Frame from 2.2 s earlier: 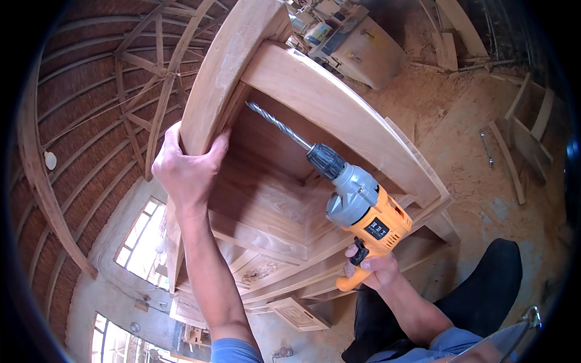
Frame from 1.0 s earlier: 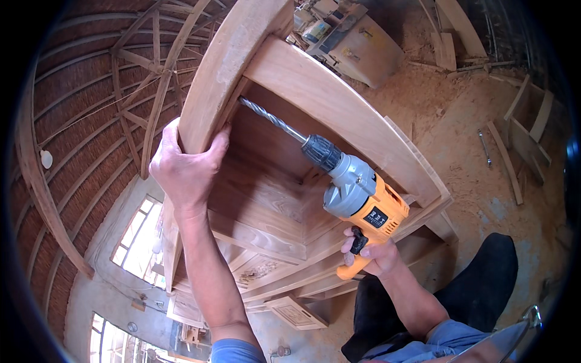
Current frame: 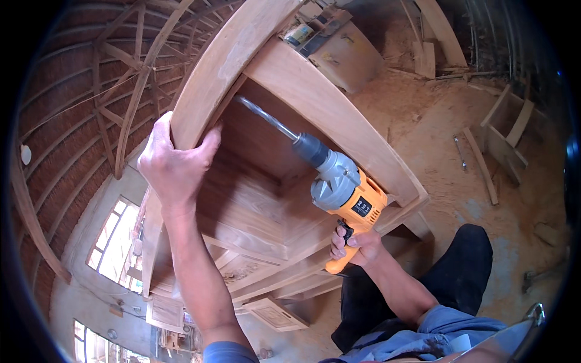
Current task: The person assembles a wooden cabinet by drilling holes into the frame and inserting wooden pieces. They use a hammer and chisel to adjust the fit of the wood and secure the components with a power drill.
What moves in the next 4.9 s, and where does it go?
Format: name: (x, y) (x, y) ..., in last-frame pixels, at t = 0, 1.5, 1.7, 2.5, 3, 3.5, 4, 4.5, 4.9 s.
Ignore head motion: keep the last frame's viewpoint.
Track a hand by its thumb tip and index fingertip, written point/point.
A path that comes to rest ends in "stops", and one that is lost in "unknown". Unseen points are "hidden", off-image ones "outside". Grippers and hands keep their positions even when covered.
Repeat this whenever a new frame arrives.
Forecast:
orange and grey power drill: (345, 189) (359, 181) (357, 181) (344, 191) (342, 192) (344, 190) (367, 216) (361, 199) (354, 196)
thin wooden strip: (226, 101) (234, 98) (232, 96) (226, 98) (227, 98) (228, 98) (286, 189) hidden hidden
left hand: (212, 124)/(177, 111) (211, 123)/(177, 109) (207, 123)/(173, 108) (211, 124)/(176, 111) (211, 124)/(175, 110) (211, 124)/(175, 110) (217, 131)/(174, 109) (325, 197)/(294, 171) (353, 193)/(343, 170)
right hand: (355, 244)/(344, 232) (372, 242)/(354, 231) (368, 243)/(349, 232) (359, 252)/(346, 243) (357, 251)/(344, 242) (358, 250)/(341, 239) (374, 271)/(354, 251) (365, 263)/(348, 241) (359, 259)/(342, 237)

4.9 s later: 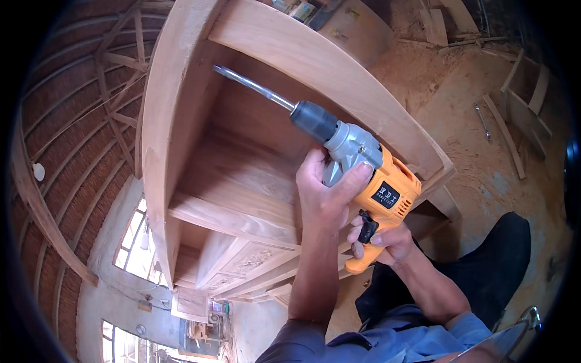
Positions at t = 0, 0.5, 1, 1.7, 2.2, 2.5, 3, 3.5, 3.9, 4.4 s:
orange and grey power drill: (368, 168) (363, 162) (362, 159) (356, 159) (355, 159) (357, 157) (356, 159) (358, 157) stops
left hand: (363, 164)/(350, 138) (355, 159)/(347, 140) (353, 155)/(347, 140) (355, 148)/(343, 141) (358, 150)/(344, 143) (357, 150)/(344, 142) stops
right hand: (378, 243)/(358, 217) (374, 239)/(353, 213) (371, 237)/(352, 211) (373, 233)/(361, 220) stops

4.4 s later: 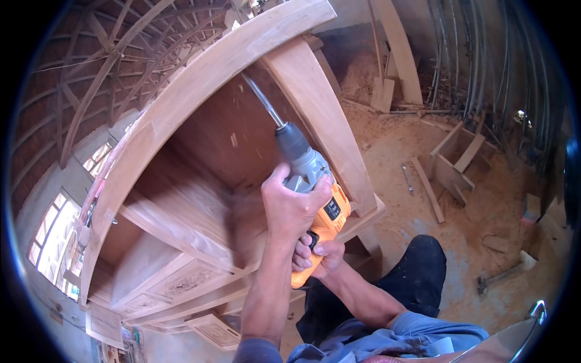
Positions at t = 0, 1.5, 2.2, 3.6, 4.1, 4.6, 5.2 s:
orange and grey power drill: (320, 187) (316, 181) (325, 198) (312, 182) (357, 226) (493, 199) (483, 265)
thin wooden strip: hidden hidden hidden hidden hidden (308, 202) (282, 191)
left hand: (327, 178)/(313, 170) (323, 174)/(309, 167) (330, 191)/(316, 186) (321, 177)/(309, 167) (368, 222)/(356, 199) (294, 219)/(286, 206) (272, 212)/(266, 203)
right hand: (322, 250)/(309, 242) (316, 246)/(302, 234) (319, 257)/(305, 241) (306, 246)/(296, 231) (343, 277)/(327, 261) (478, 234)/(473, 218) (471, 280)/(468, 275)

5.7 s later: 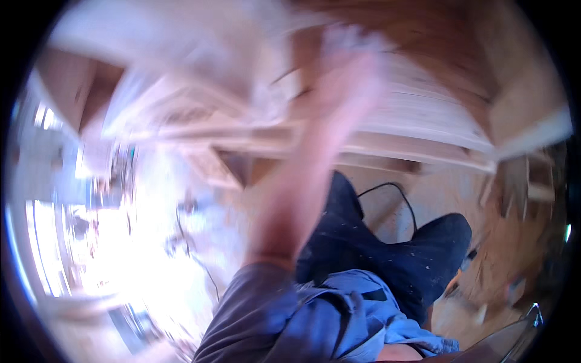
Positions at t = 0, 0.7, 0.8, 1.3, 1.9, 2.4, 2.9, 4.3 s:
orange and grey power drill: (467, 260) hidden hidden hidden hidden (452, 276) stops
left hand: (376, 62)/(376, 43) (395, 58)/(377, 35) (377, 119)/(357, 92) (314, 259)/(307, 235) (286, 287)/(284, 276) outside outside outside
right hand: (440, 268)/(439, 264) (421, 124)/(425, 84) (425, 122)/(426, 87) (424, 131)/(436, 89) (446, 185)/(442, 128) (415, 192)/(421, 157) (41, 152)/(34, 119) (130, 233)/(129, 238)

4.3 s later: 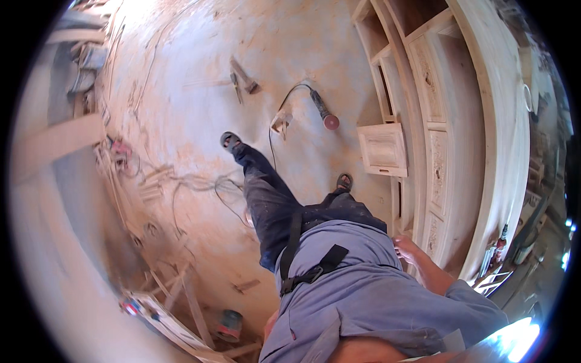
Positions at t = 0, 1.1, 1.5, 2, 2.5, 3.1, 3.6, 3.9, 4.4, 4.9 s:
wooden-handled hammer: (244, 76) (244, 76) (243, 81) (233, 128) (274, 188) (291, 255) stops
left hand: (276, 310)/(274, 305) (210, 155)/(208, 150) (206, 149)/(204, 144) (209, 150)/(208, 144) (234, 144)/(236, 138) (264, 141)/(268, 134) (264, 133)/(269, 123) (259, 125)/(262, 114) (217, 113)/(217, 109) (168, 173)/(171, 172)
right hand: (387, 243)/(386, 247) (252, 112)/(254, 107) (242, 88)/(250, 85) (232, 123)/(239, 116) (282, 193)/(293, 190) (244, 243)/(243, 242) (243, 211)/(243, 208) (246, 216)/(249, 213) (320, 209)/(318, 209) (270, 169)/(273, 163)

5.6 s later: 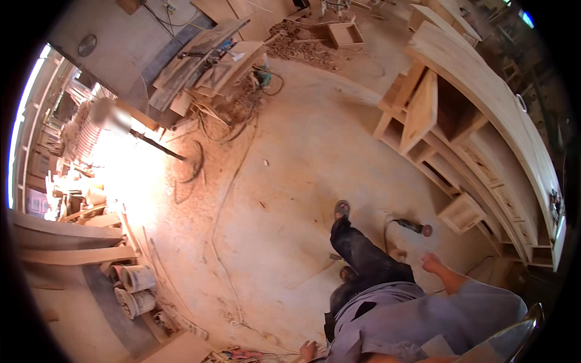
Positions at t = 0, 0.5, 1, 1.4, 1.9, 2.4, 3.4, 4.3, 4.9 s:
hinged wooden cabinet door: (419, 111) (423, 113) (438, 104) stops
left hand: (316, 342)/(313, 338) (259, 255)/(258, 255) (204, 184)/(205, 185) (235, 152)/(238, 151) (259, 182)/(261, 179) (312, 157)/(311, 153) (305, 193)/(310, 193) (207, 209)/(252, 231) (264, 116)/(285, 121)
right hand: (424, 263)/(422, 263) (400, 163)/(405, 147) (322, 262)/(327, 262) (249, 280)/(255, 281) (235, 285)/(240, 287) (247, 252)/(251, 252) (227, 236)/(228, 236) (232, 273)/(238, 273) (261, 256)/(268, 255)

